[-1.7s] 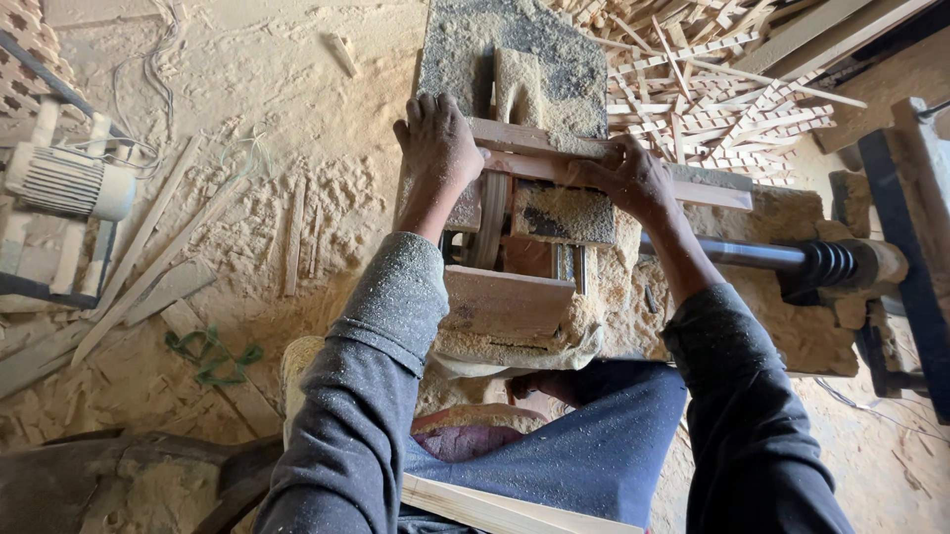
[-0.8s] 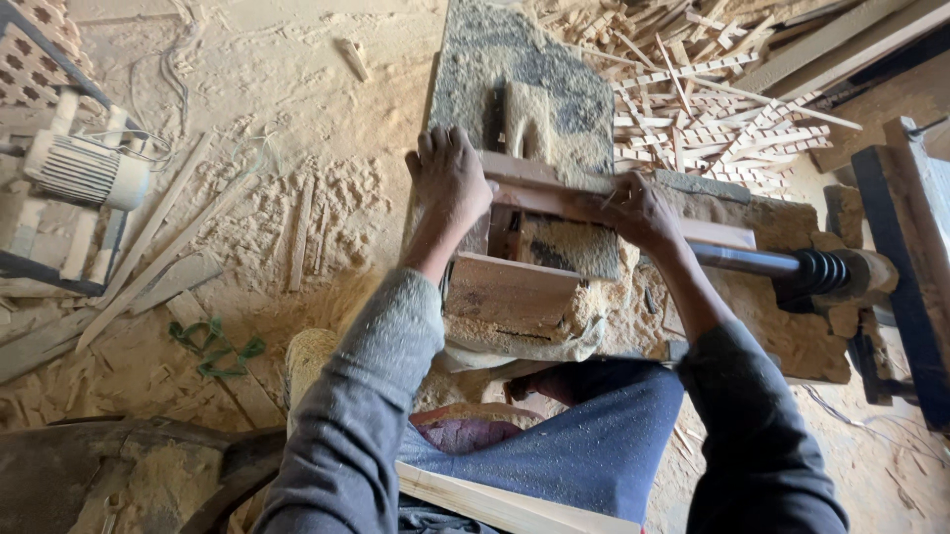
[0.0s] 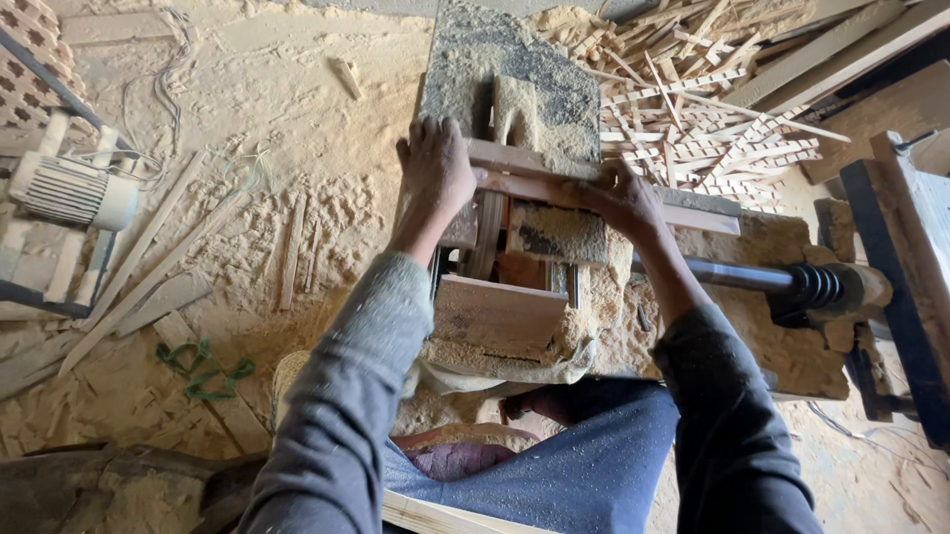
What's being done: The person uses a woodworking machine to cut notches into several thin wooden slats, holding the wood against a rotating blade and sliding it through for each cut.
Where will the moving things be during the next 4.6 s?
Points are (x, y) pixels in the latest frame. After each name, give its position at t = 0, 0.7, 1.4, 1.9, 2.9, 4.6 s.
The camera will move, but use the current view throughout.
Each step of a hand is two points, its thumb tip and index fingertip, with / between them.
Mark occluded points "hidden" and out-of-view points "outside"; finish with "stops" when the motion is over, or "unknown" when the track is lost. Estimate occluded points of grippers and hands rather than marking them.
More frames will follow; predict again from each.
thin wooden slat: (576, 194) (666, 282) (619, 333) (827, 174) hidden hidden
thin wooden slat: (482, 521) (482, 521) (482, 521) (482, 521) outside (323, 349)
wooden sliding carriage with fence: (508, 200) (500, 231) stops
left hand: (462, 156)/(457, 142) (465, 293)/(474, 301) (419, 372)/(432, 343) (354, 362)/(374, 305) (369, 375)/(392, 344) (266, 314)/(295, 311)
right hand: (569, 187)/(596, 181) (617, 280)/(629, 265) (827, 299)/(769, 286) (894, 298)/(884, 282) outside (855, 336)/(867, 319)

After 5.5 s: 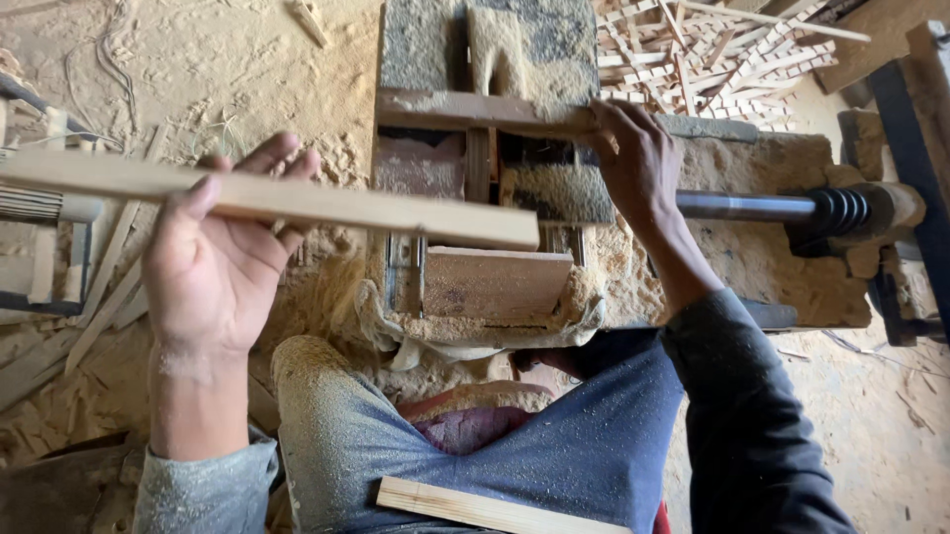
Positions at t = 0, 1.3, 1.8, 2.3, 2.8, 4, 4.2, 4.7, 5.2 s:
thin wooden slat: (252, 196) (376, 93) (379, 123) (365, 169) (376, 96) (432, 117) (434, 129) (435, 164) (439, 96)
wooden sliding carriage with fence: (494, 151) (486, 117) (487, 146) (485, 191) (482, 119) (489, 141) (490, 149) (494, 188) (492, 112)
left hand: (212, 182)/(228, 177) (412, 109)/(402, 35) (415, 142)/(409, 81) (411, 190)/(405, 129) (343, 99)/(312, 48) (446, 129)/(420, 70) (441, 135)/(423, 83) (442, 180)/(420, 123) (369, 92)/(334, 36)
right hand: (589, 119)/(587, 103) (524, 103)/(560, 72) (530, 121)/(568, 99) (546, 171)/(573, 140) (538, 107)/(565, 75) (547, 121)/(580, 93) (546, 124)/(581, 98) (558, 166)/(590, 136) (549, 98)/(576, 74)

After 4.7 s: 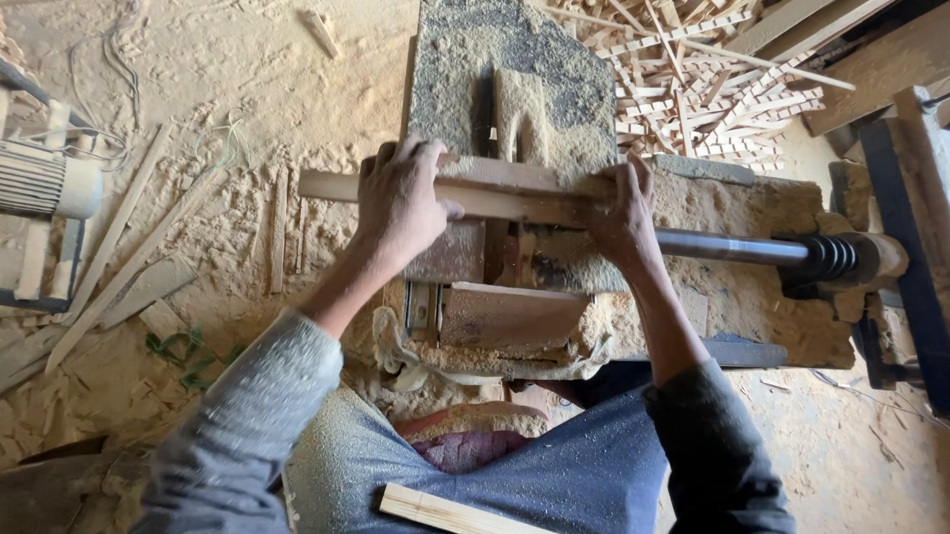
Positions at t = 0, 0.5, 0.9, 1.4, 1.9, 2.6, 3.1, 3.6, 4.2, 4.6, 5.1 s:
thin wooden slat: (457, 200) (462, 132) (494, 134) (511, 132) (513, 162) (516, 213) (517, 147) (520, 199) (546, 142) (543, 159) (544, 181)
wooden sliding carriage with fence: (509, 223) (510, 148) (513, 148) (513, 148) (513, 179) (508, 230) (512, 164) (511, 217) (516, 151) (516, 172) (512, 192)
left hand: (459, 211)/(441, 156) (393, 122)/(364, 68) (405, 121)/(392, 92) (473, 134)/(446, 80) (470, 165)/(448, 113) (468, 216)/(449, 169) (471, 148)/(451, 104) (463, 204)/(445, 147) (471, 134)/(448, 77) (468, 155)/(448, 103) (468, 177)/(447, 125)
right hand: (569, 203)/(601, 177) (564, 138)/(591, 117) (593, 140)/(632, 119) (594, 132)/(624, 142) (596, 165)/(627, 174) (602, 216)/(629, 223) (603, 153)/(629, 156) (596, 197)/(619, 200) (639, 143)/(668, 142) (586, 162)/(591, 166) (577, 185)/(607, 182)

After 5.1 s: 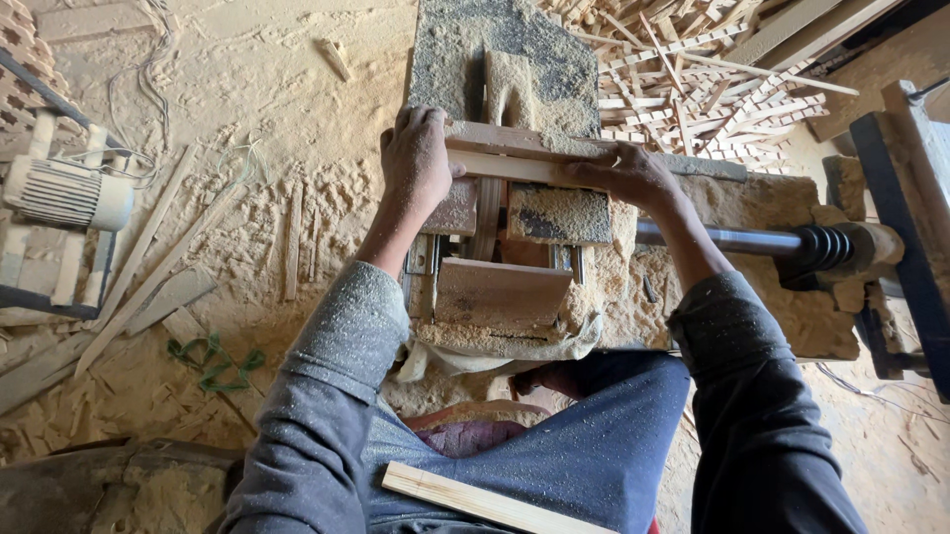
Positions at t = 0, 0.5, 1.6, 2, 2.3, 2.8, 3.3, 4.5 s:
thin wooden slat: (534, 171) (533, 209) (563, 148) (562, 157) (558, 174) (560, 184) (561, 213) (580, 142)
wooden sliding carriage with fence: (505, 182) (508, 222) (511, 159) (508, 170) (508, 183) (513, 196) (511, 225) (513, 150)
left hand: (464, 170)/(443, 122) (460, 211)/(442, 165) (467, 131)/(440, 95) (466, 143)/(439, 103) (479, 155)/(437, 113) (479, 167)/(440, 127) (473, 205)/(454, 168) (487, 119)/(453, 87)
right hand: (565, 172)/(595, 172) (576, 203)/(601, 204) (618, 147)/(645, 129) (620, 155)/(644, 140) (618, 172)/(637, 155) (624, 184)/(641, 177) (630, 204)/(644, 191) (617, 136)/(641, 123)

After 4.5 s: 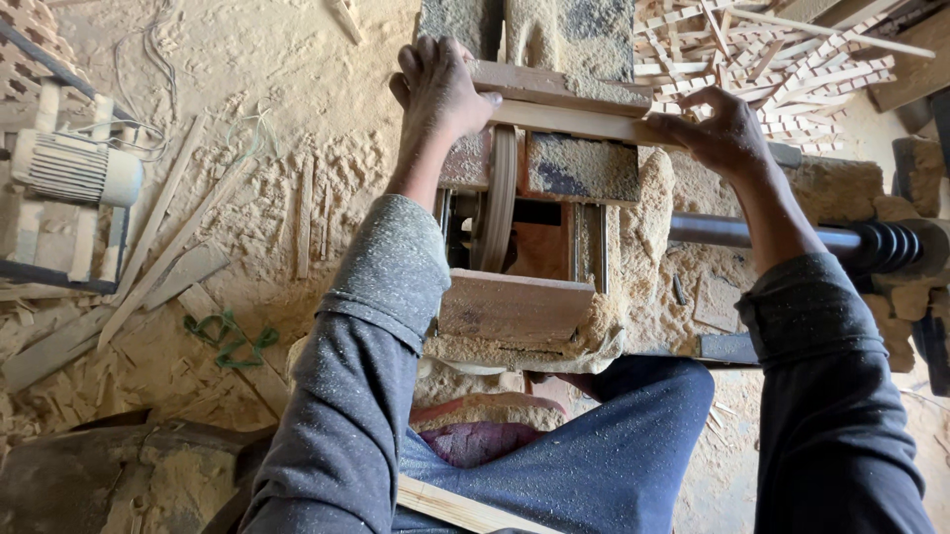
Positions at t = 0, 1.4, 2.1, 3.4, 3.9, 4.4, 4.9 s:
thin wooden slat: (609, 128) (616, 336) (605, 375) hidden hidden hidden hidden
thin wooden slat with angled end: (475, 515) (475, 515) (475, 515) (498, 531) (501, 433) (441, 334) (313, 204)
wooden sliding carriage with fence: (530, 136) (514, 221) (514, 221) (514, 221) (514, 221) (514, 221) (511, 205)
left hand: (501, 99)/(464, 62) (488, 261)/(498, 231) (389, 261)/(407, 245) (356, 312)/(370, 278) (437, 522)/(445, 516) (414, 353)/(417, 319) (291, 213)/(281, 201)
right hand: (652, 121)/(682, 104) (711, 363)/(673, 387) (808, 380)/(763, 373) outside/(539, 532) (538, 457)/(523, 482) (506, 375)/(480, 393) (591, 198)/(620, 140)

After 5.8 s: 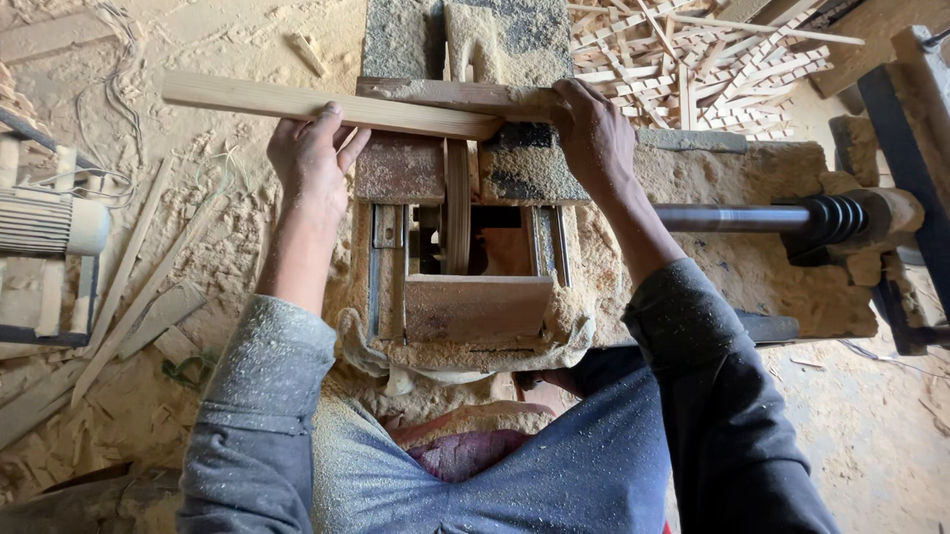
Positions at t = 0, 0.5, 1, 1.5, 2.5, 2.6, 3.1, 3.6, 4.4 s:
thin wooden slat with angled end: (334, 108) (354, 123) (352, 126) (349, 161) (365, 119) (375, 117) (410, 119) (411, 157) (413, 125)
wooden sliding carriage with fence: (469, 138) (464, 142) (467, 146) (475, 174) (473, 147) (476, 148) (470, 147) (475, 178) (474, 157)
left hand: (335, 105)/(328, 105) (357, 125)/(351, 151) (414, 143)/(395, 87) (417, 171)/(397, 114) (335, 141)/(322, 112) (350, 148)/(327, 101) (421, 137)/(396, 65) (423, 168)/(407, 115) (394, 148)/(356, 85)
right hand: (552, 103)/(552, 94) (489, 123)/(544, 90) (493, 127)/(544, 95) (497, 143)/(547, 125) (496, 115)/(549, 87) (507, 120)/(556, 84) (515, 123)/(562, 90) (520, 150)/(567, 124) (533, 133)/(568, 109)

